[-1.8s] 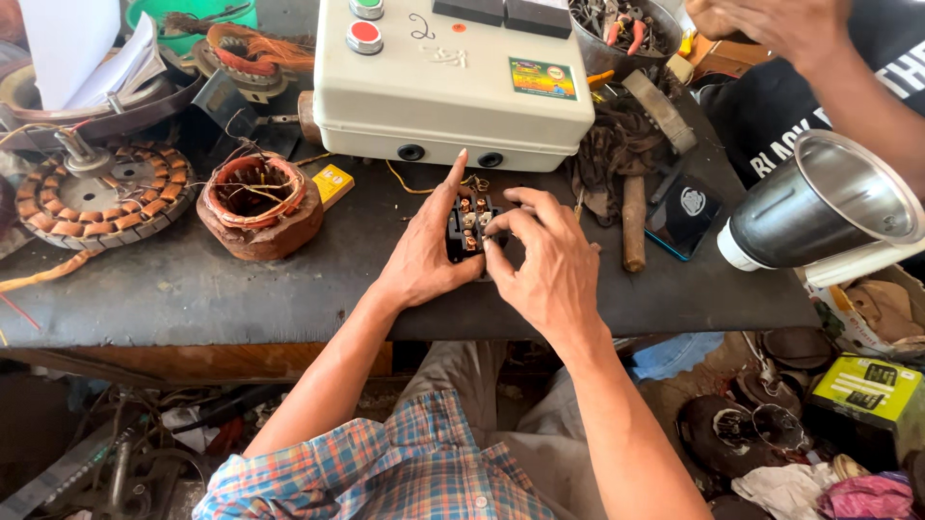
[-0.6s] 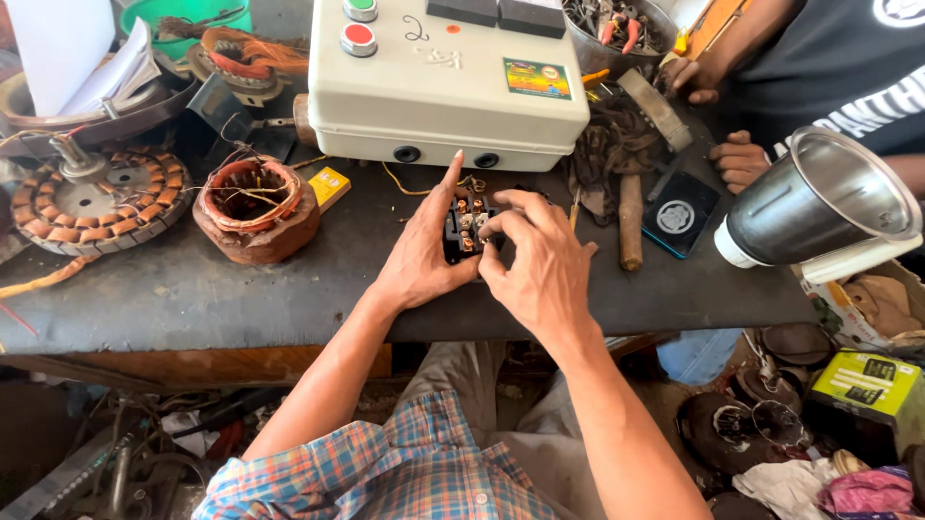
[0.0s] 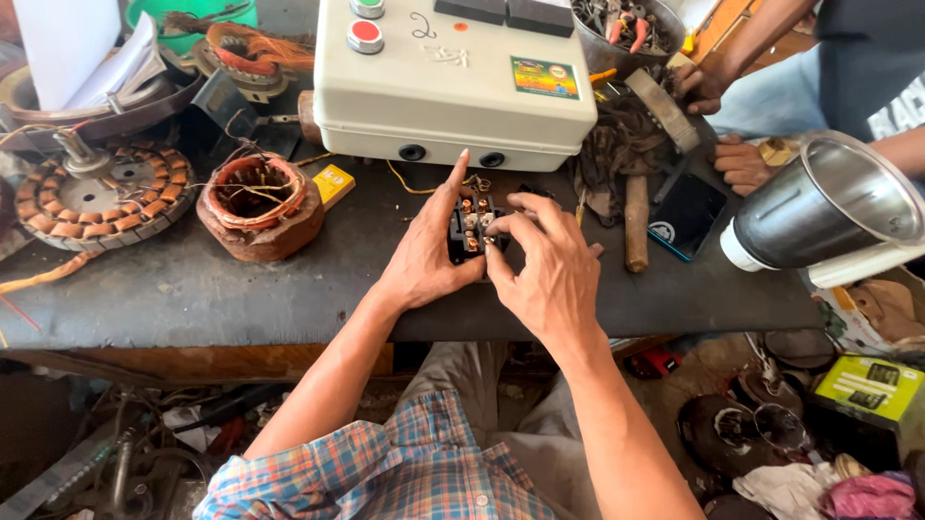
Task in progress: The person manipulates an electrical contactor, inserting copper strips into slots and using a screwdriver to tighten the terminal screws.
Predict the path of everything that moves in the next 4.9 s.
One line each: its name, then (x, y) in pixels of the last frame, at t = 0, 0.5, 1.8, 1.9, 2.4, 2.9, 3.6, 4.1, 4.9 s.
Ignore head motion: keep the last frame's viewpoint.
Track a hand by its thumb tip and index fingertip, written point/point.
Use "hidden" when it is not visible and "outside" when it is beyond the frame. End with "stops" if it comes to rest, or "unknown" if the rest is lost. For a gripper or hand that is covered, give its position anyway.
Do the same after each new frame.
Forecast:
right hand: (492, 250)/(497, 233) (493, 249)/(496, 236) (495, 249)/(492, 231) (494, 252)/(494, 235) (494, 252)/(497, 236) (492, 247)/(494, 233) (493, 244)/(493, 233) (497, 246)/(495, 230) (525, 244)/(519, 230)

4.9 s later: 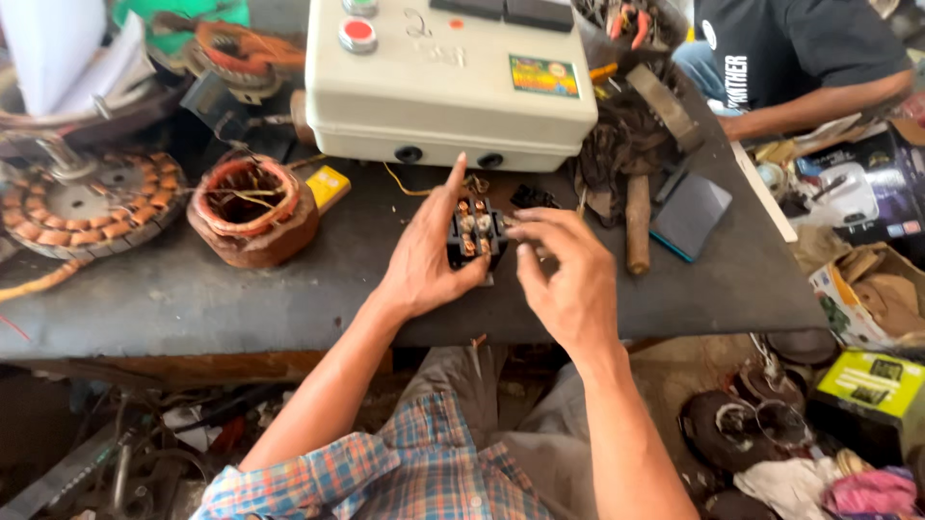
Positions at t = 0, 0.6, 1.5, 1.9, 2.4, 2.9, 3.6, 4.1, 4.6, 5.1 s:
black electrical contactor: (474, 233) (473, 202) (488, 229) (491, 241) (486, 244) (483, 243) (479, 245) (470, 239) (469, 233) (472, 230)
green-handled screwdriver with yellow shaft: (585, 227) (585, 227) (585, 227) (585, 227) (585, 227) (585, 227) (585, 227) (585, 227) (589, 235) (560, 346)
left hand: (481, 257)/(457, 149) (478, 224)/(462, 167) (491, 257)/(470, 147) (492, 265)/(472, 156) (488, 267)/(467, 159) (486, 275)/(465, 162) (484, 275)/(454, 163) (480, 268)/(429, 167) (488, 269)/(431, 161) (494, 266)/(435, 165)
right hand: (524, 250)/(517, 236) (510, 387)/(508, 375) (530, 400)/(533, 390) (593, 264)/(598, 257) (577, 257)/(579, 238) (496, 266)/(500, 251) (497, 268)/(497, 257) (552, 256)/(562, 233) (567, 255)/(579, 244) (569, 408)/(563, 368)

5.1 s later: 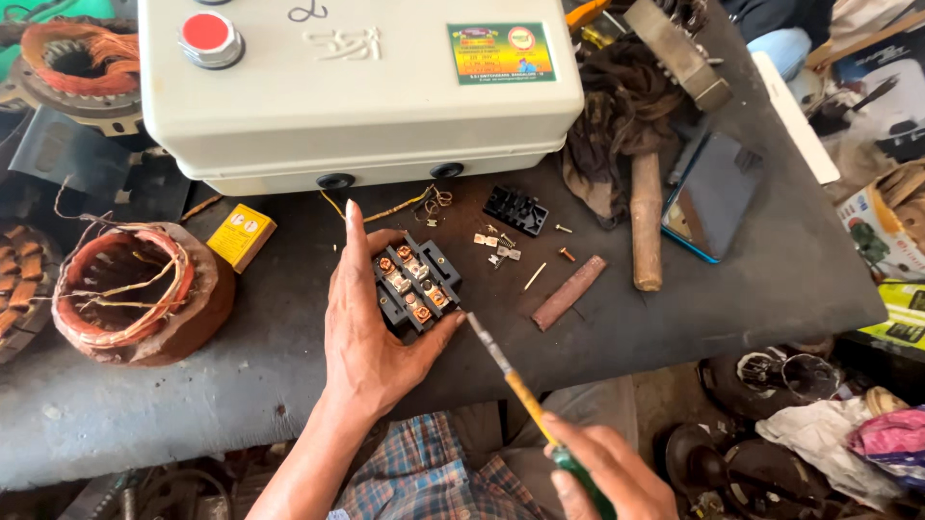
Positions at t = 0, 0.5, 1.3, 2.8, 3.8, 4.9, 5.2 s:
black electrical contactor: (413, 283) (430, 274) (437, 320) (462, 494) (449, 506) (480, 495) (469, 515)
green-handled screwdriver with yellow shaft: (542, 422) (536, 405) (529, 411) (626, 493) outside (703, 497) (703, 497)
left hand: (453, 315)/(343, 209) (450, 314)/(345, 210) (452, 310)/(338, 211) (443, 317)/(358, 258) (449, 310)/(349, 210) (452, 321)/(358, 213) (455, 318)/(359, 214)
right hand: (563, 468)/(554, 419) (557, 456)/(533, 409) (552, 445)/(529, 404) (612, 438)/(572, 395) (666, 448)/(632, 399) (459, 316)/(467, 294) (470, 312)/(465, 298)

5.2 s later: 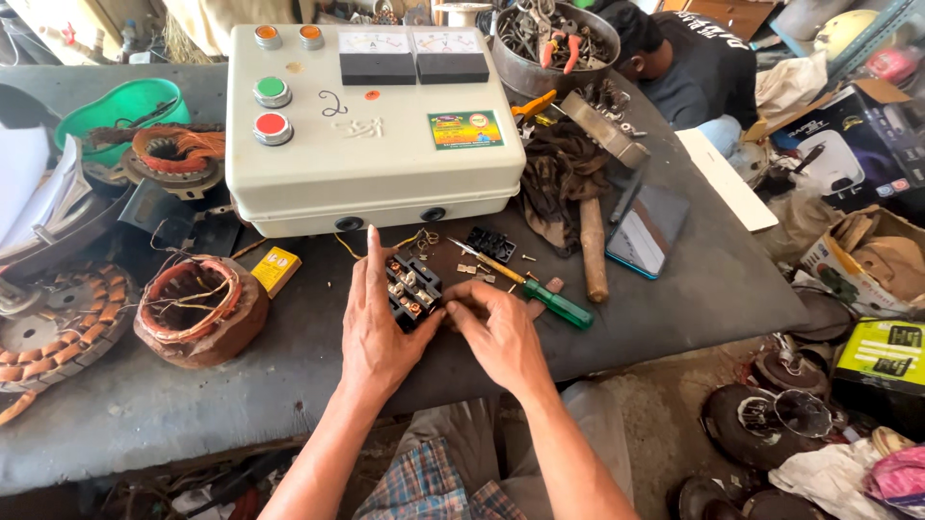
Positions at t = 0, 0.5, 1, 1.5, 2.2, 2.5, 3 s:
black electrical contactor: (410, 290) (409, 315) (406, 324) (397, 338) (325, 435) stops
folded banknotes: hidden hidden (485, 180) (502, 224) (436, 323) (388, 321) hidden
left hand: (437, 311)/(365, 227) (428, 324)/(366, 234) (417, 323)/(372, 230) (428, 333)/(370, 240) (421, 358)/(363, 280) (392, 328)/(408, 287) unknown
right hand: (450, 307)/(446, 299) (432, 324)/(439, 308) (498, 258)/(492, 242) (518, 222)/(505, 209) (455, 327)/(442, 304) (414, 347)/(419, 303) (493, 270)/(492, 238)

